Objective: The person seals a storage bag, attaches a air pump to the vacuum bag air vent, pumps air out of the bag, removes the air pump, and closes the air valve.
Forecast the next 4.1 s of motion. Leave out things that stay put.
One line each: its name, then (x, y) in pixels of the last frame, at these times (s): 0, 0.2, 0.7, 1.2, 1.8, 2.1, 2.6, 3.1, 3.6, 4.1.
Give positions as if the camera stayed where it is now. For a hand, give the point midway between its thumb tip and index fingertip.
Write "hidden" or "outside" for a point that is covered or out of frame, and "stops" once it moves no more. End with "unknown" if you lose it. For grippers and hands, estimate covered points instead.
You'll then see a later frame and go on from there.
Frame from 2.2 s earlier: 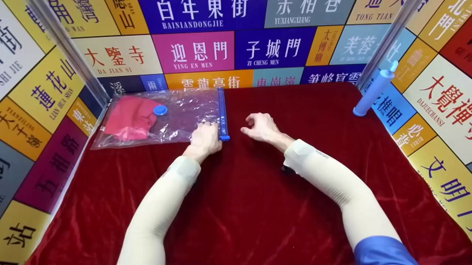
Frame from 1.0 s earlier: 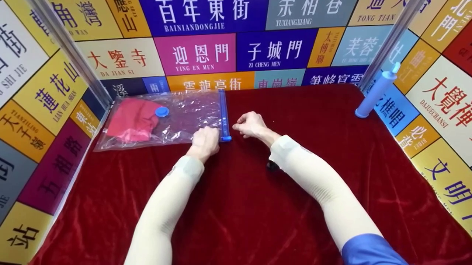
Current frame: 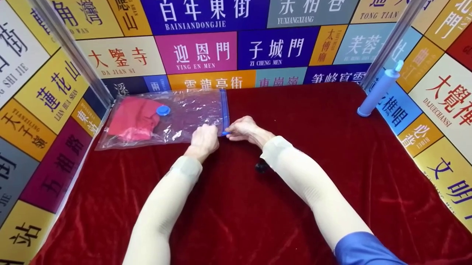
clear vacuum storage bag with pink cloth inside: (164, 119) (164, 118) (164, 119) (164, 119) (165, 121) (168, 122) (171, 123) (173, 124) stops

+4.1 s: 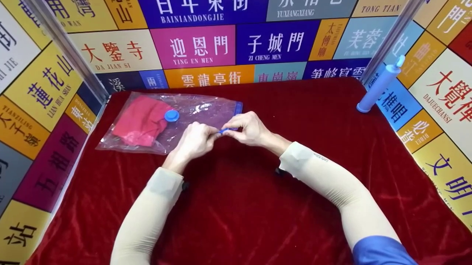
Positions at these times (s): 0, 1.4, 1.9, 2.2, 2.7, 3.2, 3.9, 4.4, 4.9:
right hand: (228, 129) (234, 129) (233, 129) (233, 130) (235, 130) (237, 130) (238, 128) stops

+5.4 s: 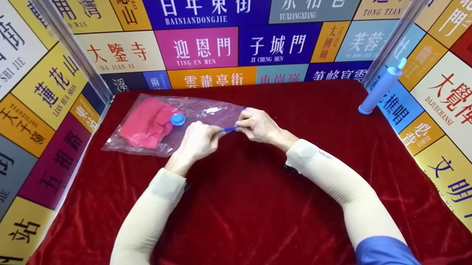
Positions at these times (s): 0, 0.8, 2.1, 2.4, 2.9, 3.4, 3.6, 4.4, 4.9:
small blue zipper slider clip: (236, 128) (238, 127) (240, 125) (241, 124) (243, 124) (244, 123) (244, 122) (247, 122) (248, 121)
right hand: (241, 125) (242, 124) (244, 122) (245, 121) (248, 121) (249, 120) (249, 120) (252, 119) (253, 119)

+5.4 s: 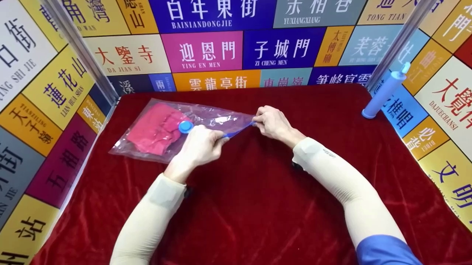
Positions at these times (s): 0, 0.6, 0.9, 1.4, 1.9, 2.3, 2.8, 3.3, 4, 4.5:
small blue zipper slider clip: (254, 123) (254, 123) (255, 122) (256, 122) (258, 122) (259, 121) (261, 119) (261, 114) (262, 107) (262, 107)
left hand: (229, 139) (228, 140) (229, 141) (228, 141) (228, 141) (227, 141) (228, 142) (232, 140) (237, 141) (216, 136)
right hand: (258, 121) (259, 121) (259, 120) (261, 119) (262, 119) (265, 118) (268, 116) (259, 120) (253, 125) (254, 125)

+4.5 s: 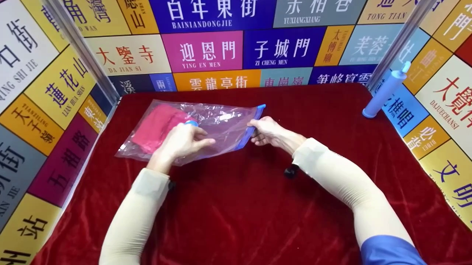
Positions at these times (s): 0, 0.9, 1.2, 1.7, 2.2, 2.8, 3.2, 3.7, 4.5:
clear vacuum storage bag with pink cloth inside: (190, 132) (192, 132) (192, 132) (194, 133) (196, 133) (202, 131) (211, 130) (223, 128) (243, 130)
small blue zipper slider clip: (262, 107) (262, 107) (262, 107) (262, 107) (256, 92) (258, 86) (264, 81) (275, 80) (291, 82)
left hand: (216, 136) (168, 130) (155, 129) (143, 135) (141, 137) (146, 134) (151, 132) (162, 133) (180, 143)
right hand: (254, 124) (254, 126) (254, 127) (254, 127) (251, 124) (258, 121) (266, 115) (281, 113) (301, 110)

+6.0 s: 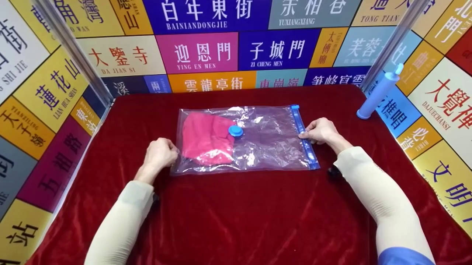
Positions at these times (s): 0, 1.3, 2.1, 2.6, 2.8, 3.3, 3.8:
left hand: (179, 149) (217, 126) (233, 128) (234, 129) stops
right hand: (306, 133) (271, 126) (249, 128) (244, 129) stops

